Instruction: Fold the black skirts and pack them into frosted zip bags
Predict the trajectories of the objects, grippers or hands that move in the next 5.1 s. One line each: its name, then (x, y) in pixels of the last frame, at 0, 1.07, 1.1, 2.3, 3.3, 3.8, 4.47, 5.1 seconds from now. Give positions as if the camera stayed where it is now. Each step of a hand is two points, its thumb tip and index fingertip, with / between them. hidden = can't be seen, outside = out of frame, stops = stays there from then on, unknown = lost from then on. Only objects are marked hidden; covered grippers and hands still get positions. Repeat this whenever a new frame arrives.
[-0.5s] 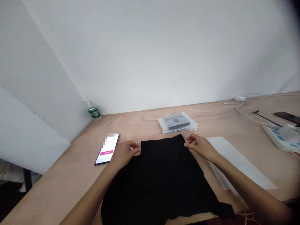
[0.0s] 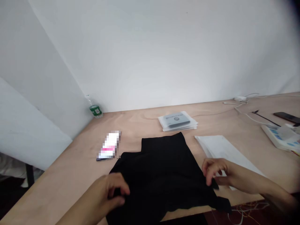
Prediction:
frosted ROCKBROS zip bag: (176, 119) (176, 119) (176, 119) (176, 119) (176, 119) (165, 184) (157, 188) (168, 162)
left hand: (123, 191)/(127, 188) (117, 189)/(112, 176) (116, 191)/(112, 178) (150, 150)/(148, 140) (179, 189)/(177, 163) (150, 143)/(151, 137) (145, 146)/(141, 157) (133, 163)/(137, 160)
right hand: (209, 176)/(207, 180) (170, 212)/(163, 173) (170, 212)/(163, 173) (170, 141)/(180, 132) (186, 122)/(186, 123) (174, 144)/(173, 146) (170, 161)/(177, 170) (177, 160)/(173, 150)

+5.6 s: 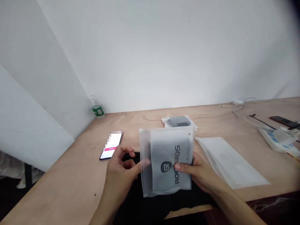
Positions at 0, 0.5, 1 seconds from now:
frosted ROCKBROS zip bag: (167, 161) (163, 164) (235, 153)
folded black garment: (169, 161) (156, 165) (139, 155)
left hand: (149, 161)/(141, 150) (155, 165)/(152, 155) (132, 159)/(127, 146)
right hand: (175, 168)/(169, 157) (175, 158)/(169, 152) (242, 138)/(241, 142)

